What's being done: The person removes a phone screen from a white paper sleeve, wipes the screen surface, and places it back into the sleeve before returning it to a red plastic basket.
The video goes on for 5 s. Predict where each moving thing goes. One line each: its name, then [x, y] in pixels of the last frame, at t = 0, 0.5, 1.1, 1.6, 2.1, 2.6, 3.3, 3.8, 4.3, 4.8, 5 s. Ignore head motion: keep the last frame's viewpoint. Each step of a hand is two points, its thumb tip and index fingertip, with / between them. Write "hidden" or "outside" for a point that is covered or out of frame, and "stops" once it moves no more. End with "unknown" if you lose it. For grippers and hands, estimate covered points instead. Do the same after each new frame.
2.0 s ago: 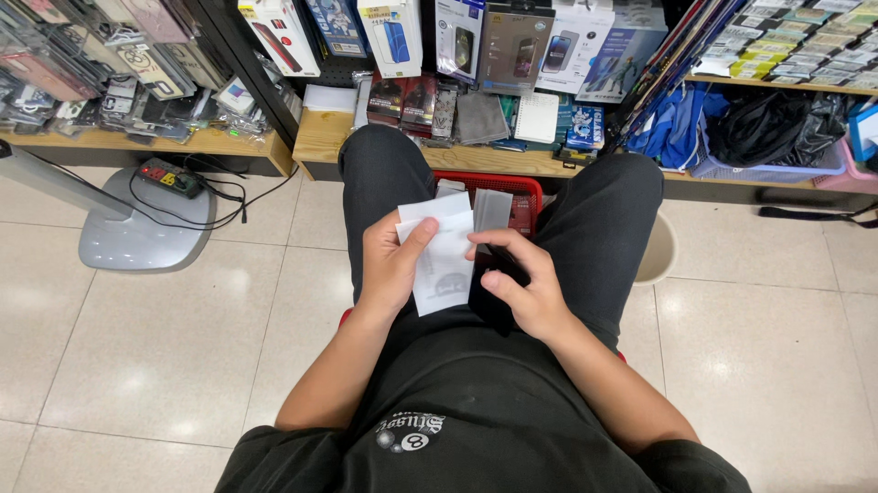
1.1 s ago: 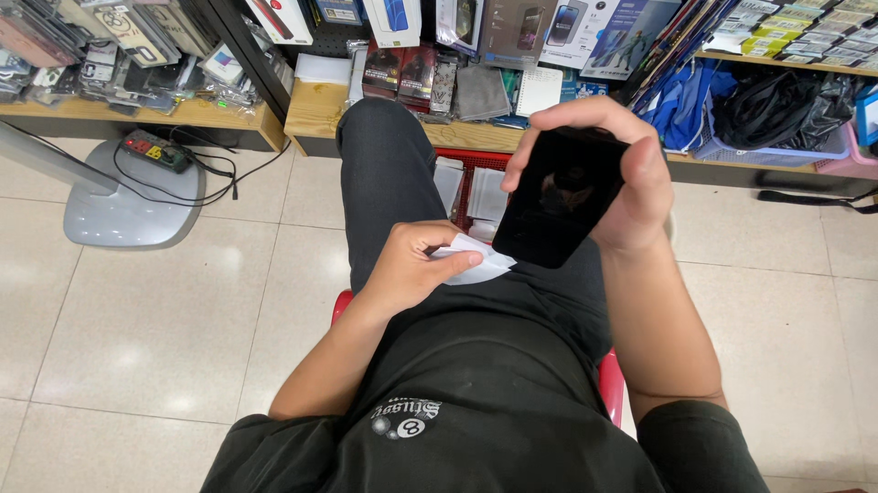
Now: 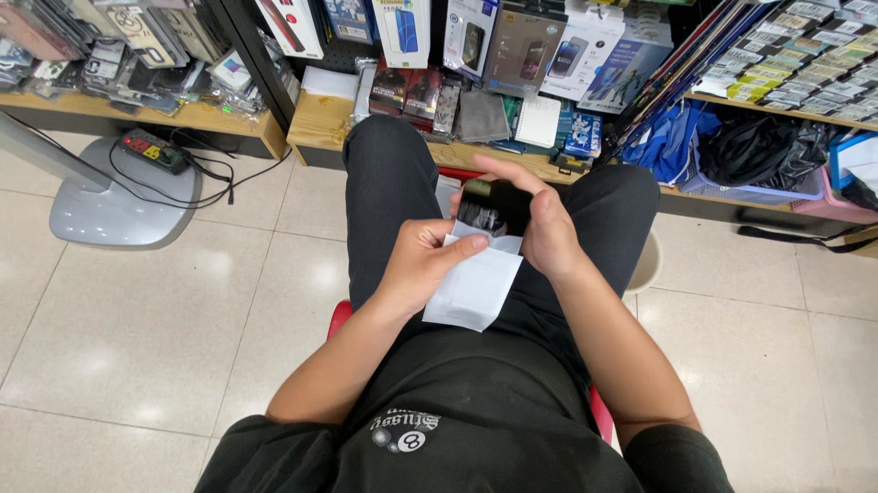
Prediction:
white paper sleeve: [473, 281] [490, 277] [479, 273] [484, 258] [475, 239] [499, 160] [451, 209] [436, 209] stops
black glass phone screen: [491, 219] [509, 210] hidden hidden hidden hidden hidden hidden hidden hidden hidden
white paper sleeve: [489, 211] [489, 211] [489, 211] [489, 211] [489, 211] [489, 211] [489, 211] [490, 207] [491, 216] [452, 204] [456, 193]
left hand: [483, 242]/[478, 248] [490, 234]/[488, 243] [468, 210]/[466, 210] [496, 245]/[483, 220] [476, 224]/[462, 213] [423, 127]/[419, 116] [438, 159]/[446, 158] [451, 123]/[462, 134] [451, 124]/[464, 138] [442, 133]/[456, 141] [445, 137]/[460, 146]
right hand: [544, 206]/[463, 166] [562, 153]/[491, 181] [543, 186]/[474, 211] [498, 224]/[505, 203] [491, 223]/[509, 174] [492, 190]/[493, 178] [453, 230]/[457, 230] [473, 218]/[502, 217] [491, 218]/[489, 229] [456, 207]/[452, 209] [459, 196]/[454, 201]

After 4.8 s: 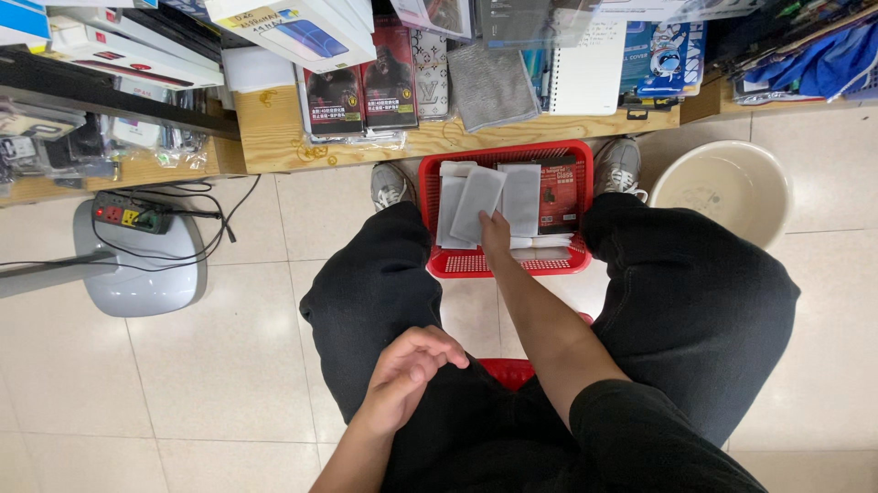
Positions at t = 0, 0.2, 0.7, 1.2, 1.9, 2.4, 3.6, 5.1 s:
white paper sleeve: [477, 204] [479, 194] [464, 103] [471, 177] [458, 197] [466, 191] [479, 189] [484, 183]
left hand: [422, 370]/[449, 349] [429, 364]/[458, 347] [373, 165]/[358, 98] [372, 156]/[522, 131] [405, 200]/[492, 136] [414, 145]/[427, 129] [429, 158]/[416, 166] [419, 157]/[423, 145]
right hand: [483, 212]/[479, 207] [484, 204]/[479, 204] [483, 133]/[471, 120] [490, 258]/[488, 259] [476, 272]/[471, 275] [485, 254]/[480, 248] [490, 252]/[483, 230] [491, 249]/[477, 237]

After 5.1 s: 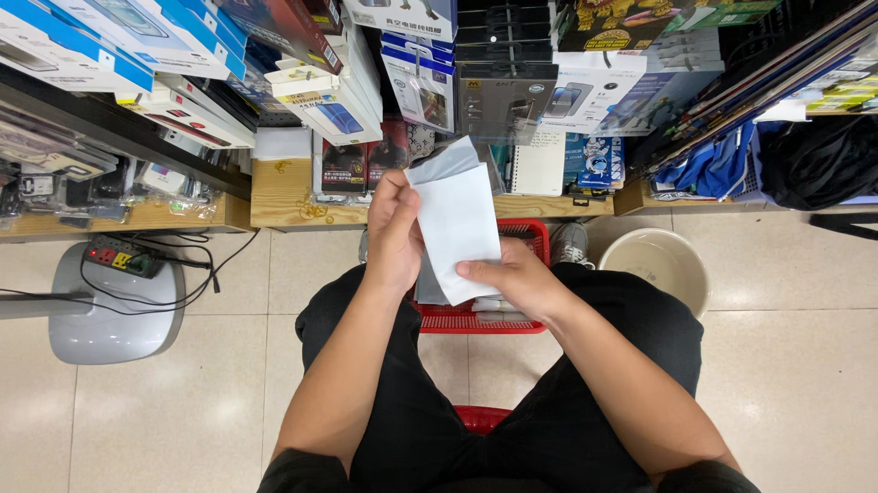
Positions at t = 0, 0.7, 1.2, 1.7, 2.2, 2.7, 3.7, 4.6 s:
white paper sleeve: [456, 223] [485, 263] [485, 277] [490, 259] [495, 243] [502, 246] [505, 267] [498, 272]
left hand: [411, 190]/[413, 187] [505, 259]/[522, 238] [502, 280]/[525, 262] [472, 254]/[472, 242] [459, 259]/[480, 217] [463, 267]/[471, 234] [502, 264]/[502, 251] [487, 258]/[480, 256]
right hand: [458, 266]/[448, 260] [554, 199]/[546, 190] [539, 235]/[536, 232] [557, 208]/[553, 204] [561, 196]/[557, 195] [569, 190]/[566, 187] [570, 186]/[568, 188] [561, 185]/[559, 187]

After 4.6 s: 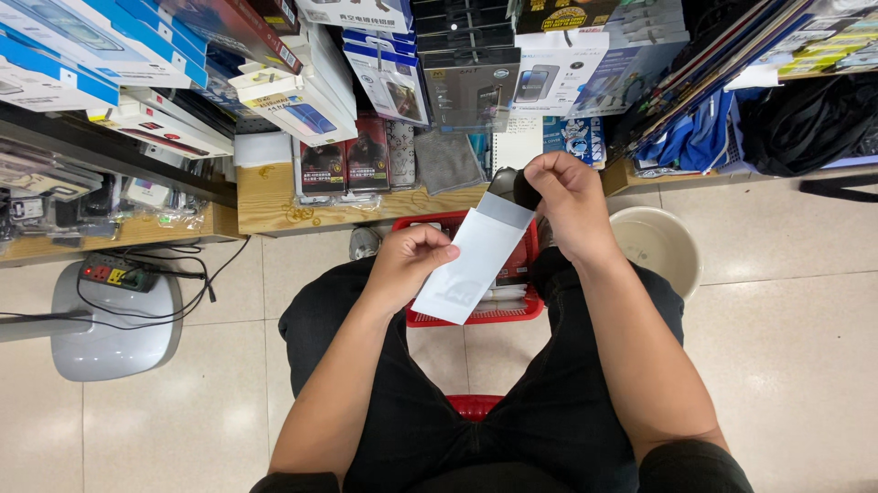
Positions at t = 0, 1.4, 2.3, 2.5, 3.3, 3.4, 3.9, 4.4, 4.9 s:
white paper sleeve: [472, 260] [459, 313] [437, 324] [436, 327] [417, 318] [424, 323] [383, 273] [384, 303] [401, 313]
black glass phone screen: [512, 192] [473, 247] [427, 257] [427, 260] [406, 254] [419, 260] [371, 236] [356, 233] [383, 243]
left hand: [460, 248]/[453, 246] [438, 231]/[464, 228] [398, 219]/[438, 208] [393, 223]/[440, 214] [358, 209]/[421, 194] [388, 223]/[442, 213] [309, 201]/[385, 183] [301, 198]/[375, 179] [330, 209]/[404, 203]
right hand: [528, 169]/[527, 171] [503, 185]/[499, 190] [444, 244]/[433, 186] [438, 261]/[424, 200] [432, 273]/[420, 207] [432, 260]/[423, 195] [388, 351]/[359, 307] [422, 323]/[391, 283] [423, 316]/[391, 271]

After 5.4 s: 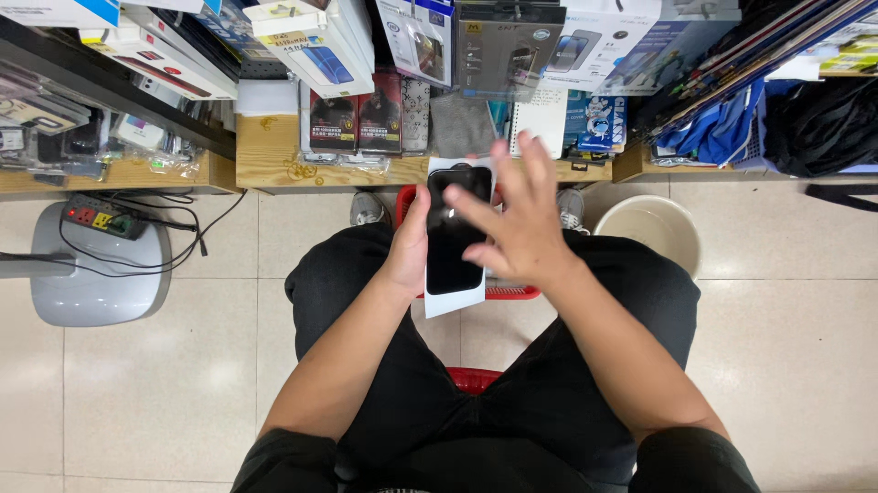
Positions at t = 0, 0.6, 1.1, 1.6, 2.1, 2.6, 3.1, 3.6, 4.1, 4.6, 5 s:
white paper sleeve: [454, 300] [454, 299] [453, 292] [448, 296] [412, 278] [402, 269] [443, 292] [457, 298] [433, 270] [422, 236] [420, 241]
black glass phone screen: [457, 230] [454, 235] [453, 232] [444, 231] [405, 199] [387, 195] [432, 218] [445, 228] [404, 201] [383, 187] [386, 197]
left hand: [422, 182]/[488, 184] [410, 186]/[447, 181] [417, 176]/[462, 174] [415, 163]/[475, 161] [350, 149]/[416, 139] [329, 144]/[407, 133] [395, 158]/[458, 161] [422, 170]/[460, 167] [367, 150]/[422, 148] [330, 152]/[377, 128] [328, 164]/[382, 141]
right hand: [462, 258]/[441, 196] [445, 254]/[426, 191] [450, 247]/[443, 176] [444, 249]/[435, 175] [412, 317]/[385, 256] [412, 323]/[383, 275] [466, 231]/[454, 161] [466, 224]/[465, 155] [454, 277]/[429, 212] [422, 300]/[406, 239] [439, 277]/[419, 226]

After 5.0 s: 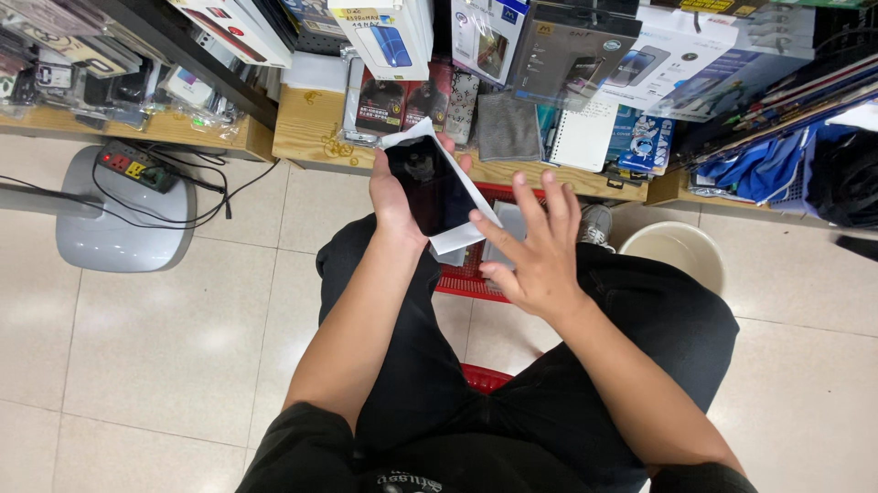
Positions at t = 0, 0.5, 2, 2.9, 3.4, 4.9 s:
white paper sleeve: [458, 234] [453, 237] [522, 206] [438, 189] [435, 203] [460, 180]
black glass phone screen: [431, 185] [462, 200] [549, 219] [568, 205] [545, 199] [558, 180]
left hand: [379, 144]/[436, 129] [427, 143]/[448, 140] [547, 272]/[515, 154] [495, 254]/[429, 138] [497, 242]/[429, 162] [494, 210]/[453, 133]
right hand: [482, 272]/[468, 219] [473, 262]/[461, 253] [541, 251]/[544, 164] [608, 269]/[642, 163] [583, 228]/[617, 148] [581, 222]/[626, 139]

